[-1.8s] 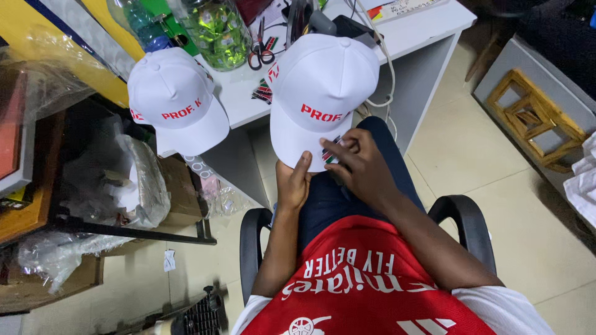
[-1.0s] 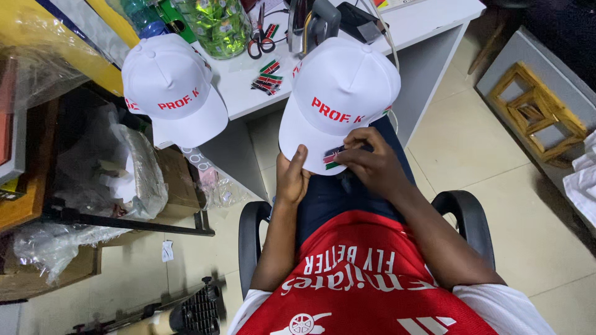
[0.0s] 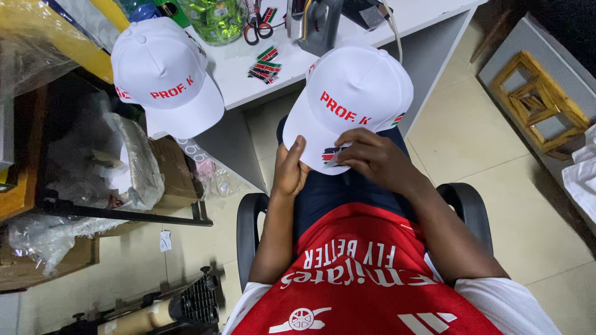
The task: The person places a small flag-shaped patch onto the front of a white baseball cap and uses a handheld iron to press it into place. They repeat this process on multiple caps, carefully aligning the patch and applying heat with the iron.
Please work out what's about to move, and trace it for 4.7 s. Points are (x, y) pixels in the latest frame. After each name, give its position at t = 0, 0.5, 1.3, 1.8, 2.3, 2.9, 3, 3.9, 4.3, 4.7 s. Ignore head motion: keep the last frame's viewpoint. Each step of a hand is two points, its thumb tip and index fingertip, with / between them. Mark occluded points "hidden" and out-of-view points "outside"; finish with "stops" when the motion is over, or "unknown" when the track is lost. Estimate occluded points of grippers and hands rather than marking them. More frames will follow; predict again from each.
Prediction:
white PROF. K baseball cap: (348, 104) (343, 101) (343, 104) (344, 106) (357, 120) (361, 119) (356, 110) (236, 76) (228, 72) (239, 68)
gray clothes iron: (318, 24) (318, 24) (318, 24) (318, 24) (318, 24) (318, 24) (318, 24) (318, 6) (335, 117) (336, 147)
small Kenyan flag patch: (332, 156) (331, 156) (331, 152) (332, 152) (335, 168) (335, 168) (331, 161) (273, 119) (274, 114) (293, 109)
left hand: (298, 134)/(311, 132) (305, 135)/(312, 138) (297, 129)/(309, 127) (299, 128)/(311, 126) (306, 136)/(318, 140) (307, 136)/(320, 139) (301, 134)/(314, 135) (255, 141)/(242, 114) (244, 135)/(248, 109) (263, 142)/(259, 114)
right hand: (342, 159)/(335, 161) (339, 160)/(335, 157) (341, 142)/(342, 140) (339, 145)/(341, 143) (332, 162)/(321, 161) (328, 162)/(324, 159) (330, 137)/(333, 133) (323, 6)/(330, 3) (336, 119)/(359, 114) (331, 151)/(345, 138)

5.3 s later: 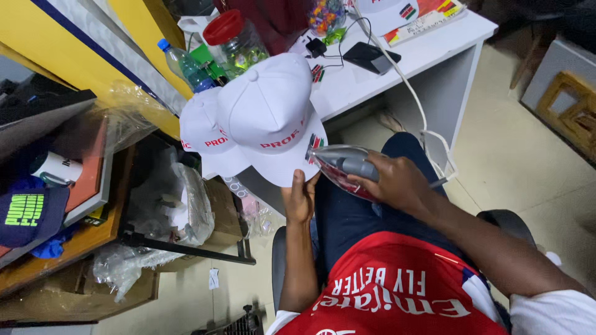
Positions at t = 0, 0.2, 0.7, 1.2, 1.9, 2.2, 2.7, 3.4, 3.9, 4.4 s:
white PROF. K baseball cap: (271, 115) (275, 117) (275, 118) (278, 120) (261, 126) (259, 127) (262, 127) (257, 128) (261, 126) (264, 132)
gray clothes iron: (352, 170) (348, 174) (350, 170) (346, 169) (341, 172) (343, 171) (343, 174) (340, 170) (346, 164) (341, 168)
small Kenyan flag patch: (315, 147) (317, 146) (317, 147) (317, 150) (303, 155) (301, 156) (303, 156) (301, 156) (304, 157) (304, 164)
left hand: (297, 169)/(289, 150) (298, 169)/(290, 151) (299, 169)/(290, 151) (299, 170)/(292, 154) (283, 174)/(281, 154) (281, 177)/(277, 156) (282, 176)/(280, 156) (283, 177)/(280, 158) (284, 177)/(281, 155) (284, 177)/(290, 156)
right hand: (350, 177)/(364, 164) (346, 181)/(360, 169) (348, 180)/(360, 167) (345, 179)/(357, 166) (342, 181)/(353, 166) (344, 182)/(355, 167) (341, 186)/(353, 173) (340, 179)/(351, 169) (347, 170)/(359, 159) (343, 173)/(354, 163)

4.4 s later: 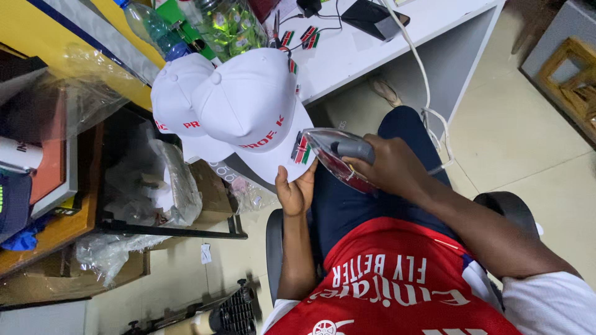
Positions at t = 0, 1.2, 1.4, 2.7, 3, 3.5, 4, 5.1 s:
gray clothes iron: (346, 156) (347, 159) (344, 161) (345, 170) (346, 168) (346, 169) (346, 160) (346, 164)
right hand: (347, 161)/(358, 149) (350, 161)/(364, 149) (347, 163)/(360, 152) (345, 178)/(356, 163) (347, 176)/(358, 164) (344, 179)/(355, 165) (346, 169)/(359, 150) (349, 167)/(360, 154)

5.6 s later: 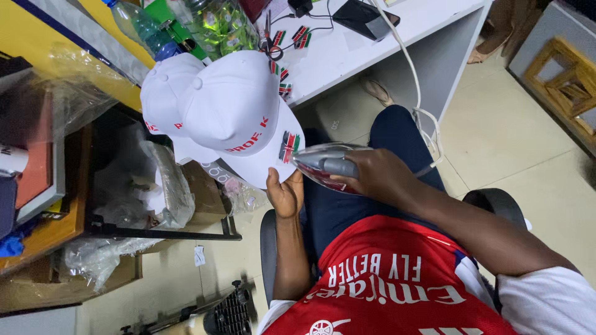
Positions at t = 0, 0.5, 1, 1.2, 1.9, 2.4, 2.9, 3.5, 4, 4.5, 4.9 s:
white PROF. K baseball cap: (239, 114) (243, 114) (253, 113) (252, 113) (248, 115) (251, 113) (253, 112) (251, 113) (243, 115) (244, 114) (264, 117)
gray clothes iron: (333, 167) (328, 160) (327, 164) (327, 167) (330, 162) (328, 163) (328, 163) (334, 161) (333, 165) (340, 136) (337, 35)
small Kenyan flag patch: (290, 147) (293, 145) (299, 142) (300, 142) (296, 149) (300, 142) (302, 142) (297, 149) (292, 147) (293, 148) (296, 155)
left hand: (267, 168)/(272, 143) (273, 165)/(280, 142) (280, 168)/(287, 148) (281, 165)/(287, 145) (276, 168)/(285, 147) (280, 167)/(287, 146) (282, 167)/(285, 149) (275, 167)/(282, 145) (267, 168)/(277, 143) (278, 169)/(274, 147) (279, 174)/(266, 148)
right hand: (332, 178)/(340, 160) (331, 171)/(342, 159) (334, 173)/(343, 159) (333, 177)/(341, 159) (339, 172)/(347, 152) (333, 173)/(343, 154) (332, 177)/(342, 159) (340, 173)/(349, 154) (339, 177)/(347, 164) (348, 134)/(364, 124) (346, 19)/(362, 27)

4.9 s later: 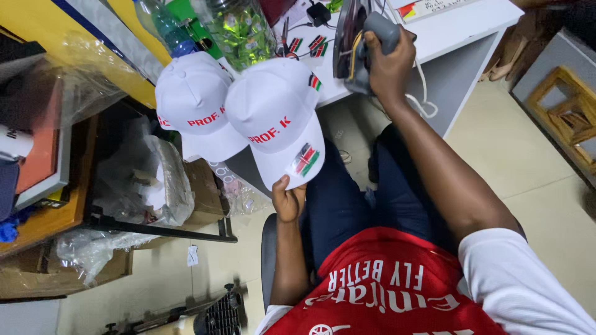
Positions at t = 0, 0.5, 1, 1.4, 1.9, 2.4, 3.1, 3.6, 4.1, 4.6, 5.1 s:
white PROF. K baseball cap: (277, 119) (317, 124) (316, 121) (318, 122) (318, 122) (319, 123) (322, 123) (324, 124) (327, 124) (318, 122) (316, 122)
gray clothes iron: (365, 45) (339, 36) (334, 55) stops
small Kenyan flag patch: (305, 159) (321, 175) (326, 169) (323, 173) (324, 175) (323, 173) (323, 174) (331, 173) (331, 174) (334, 170) (333, 167)
left hand: (288, 177)/(276, 150) (295, 180)/(297, 158) (306, 177)/(302, 153) (313, 174)/(314, 154) (311, 172)/(308, 152) (307, 171)/(311, 152) (311, 171)/(316, 155) (311, 172)/(321, 159) (311, 173)/(317, 157) (313, 172)/(316, 155) (322, 173)/(319, 152)
right hand: (369, 31)/(383, 39) (351, 37)/(361, 31) (378, 33)/(385, 19) (327, 165)/(322, 159) (321, 171)/(321, 168) (324, 169)/(327, 170) (333, 167)/(331, 171) (337, 160)/(330, 162) (336, 163)/(334, 164) (319, 192)/(335, 165) (325, 182)/(338, 169)

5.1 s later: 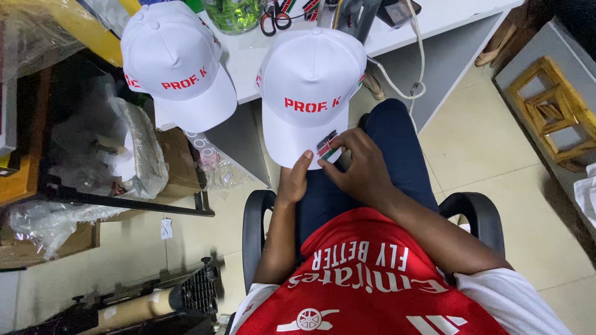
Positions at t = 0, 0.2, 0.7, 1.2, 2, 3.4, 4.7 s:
left hand: (314, 150)/(311, 127) (309, 150)/(306, 128) (311, 152)/(310, 128) (311, 151)/(312, 129) (307, 145)/(318, 140) (312, 148)/(317, 139) (321, 147)/(311, 124)
right hand: (317, 160)/(333, 147) (326, 157)/(335, 147) (351, 146)/(347, 145) (353, 134)/(350, 137) (336, 143)/(339, 141) (331, 145)/(336, 146) (335, 143)/(338, 143)

